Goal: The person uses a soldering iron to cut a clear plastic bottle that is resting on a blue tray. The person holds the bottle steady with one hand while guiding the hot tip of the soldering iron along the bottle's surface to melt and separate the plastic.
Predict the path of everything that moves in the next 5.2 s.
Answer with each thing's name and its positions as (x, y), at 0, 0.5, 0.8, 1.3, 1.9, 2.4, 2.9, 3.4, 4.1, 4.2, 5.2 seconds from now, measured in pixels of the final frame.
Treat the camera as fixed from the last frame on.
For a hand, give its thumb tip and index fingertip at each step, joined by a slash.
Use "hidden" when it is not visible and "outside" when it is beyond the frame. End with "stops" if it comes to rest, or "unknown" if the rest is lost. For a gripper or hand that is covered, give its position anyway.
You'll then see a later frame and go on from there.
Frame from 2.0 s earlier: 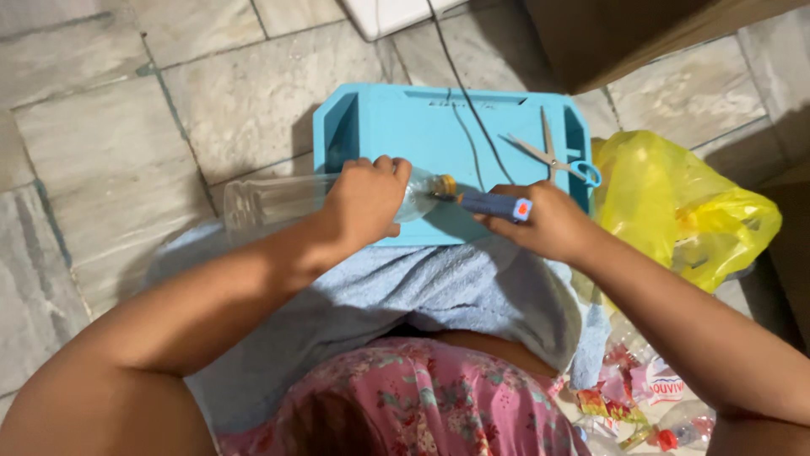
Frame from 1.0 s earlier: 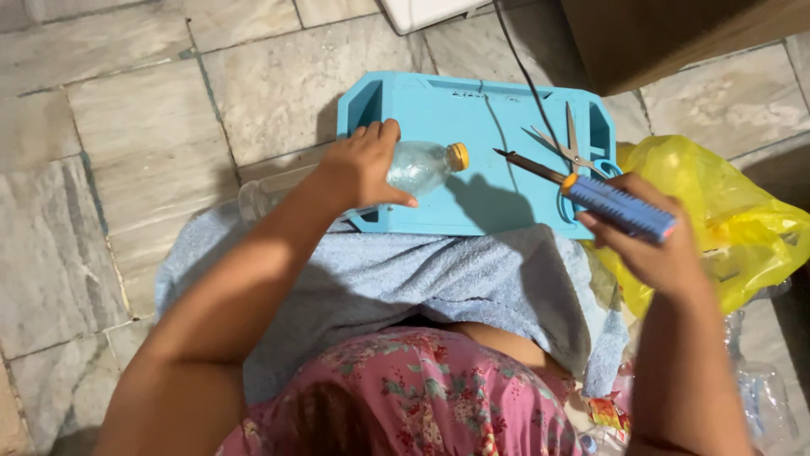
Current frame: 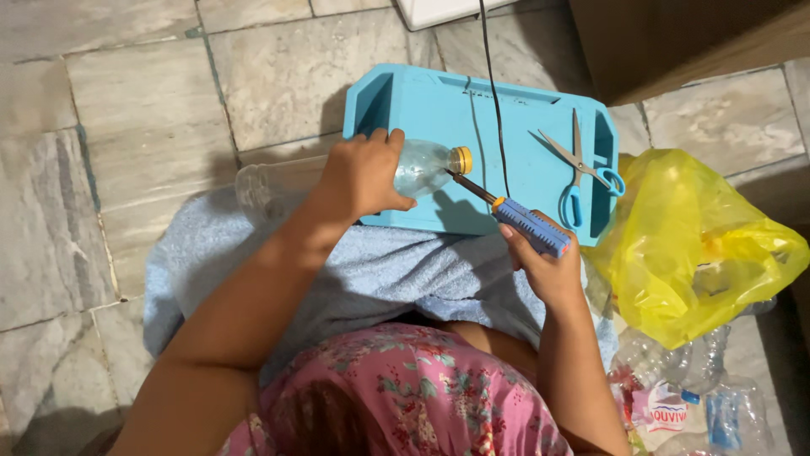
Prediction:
blue-handled soldering iron: (511, 213) (514, 215) (519, 198) (513, 179) (506, 183) (501, 186) (501, 185) (501, 186) (500, 184) (537, 173) (527, 179)
right hand: (506, 230)/(506, 229) (509, 231)/(509, 230) (515, 220)/(513, 207) (521, 204)/(516, 191) (512, 207)/(510, 193) (513, 211)/(509, 194) (511, 211)/(509, 194) (509, 211)/(511, 197) (512, 210)/(509, 190) (559, 205)/(541, 178) (524, 200)/(531, 195)

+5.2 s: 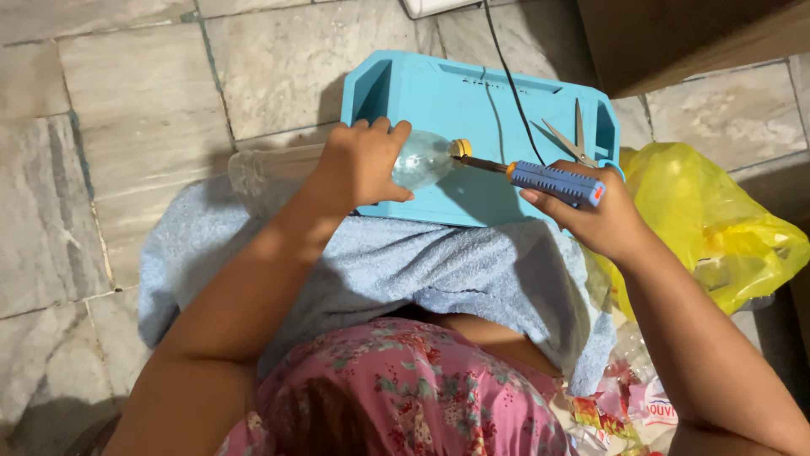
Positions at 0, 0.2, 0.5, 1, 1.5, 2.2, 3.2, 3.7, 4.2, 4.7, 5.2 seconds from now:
blue-handled soldering iron: (533, 176) (525, 178) (526, 179) (527, 178) (522, 169) (510, 165) (496, 159) (492, 162) (494, 162) (489, 161) (499, 160)
right hand: (530, 198)/(536, 193) (522, 200)/(523, 187) (525, 201)/(524, 186) (529, 202)/(520, 181) (523, 193)/(516, 179) (517, 193)/(510, 171) (508, 186)/(507, 169) stops

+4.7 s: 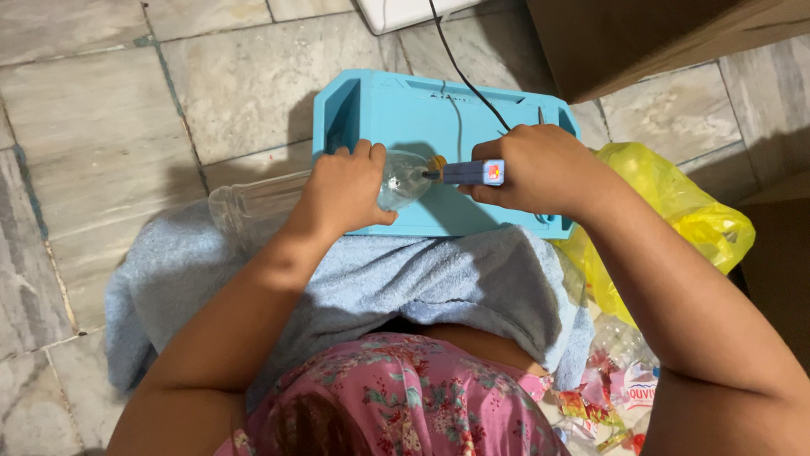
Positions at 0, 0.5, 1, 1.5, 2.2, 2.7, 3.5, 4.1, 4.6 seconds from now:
blue-handled soldering iron: (459, 174) (469, 172) (480, 183) (551, 174) (505, 180) (498, 178) (493, 184) (483, 185) (478, 184)
left hand: (388, 217)/(367, 165) (387, 216)/(368, 165) (388, 216)/(369, 165) (388, 205)/(372, 138) (376, 214)/(364, 157) (378, 213)/(366, 162) stops
right hand: (475, 195)/(478, 180) (480, 196)/(481, 185) (489, 209)/(481, 196) (565, 209)/(556, 178) (503, 203)/(498, 186) (500, 199)/(490, 185) (500, 207)/(489, 190) (487, 208)/(487, 197) (489, 209)/(482, 193)

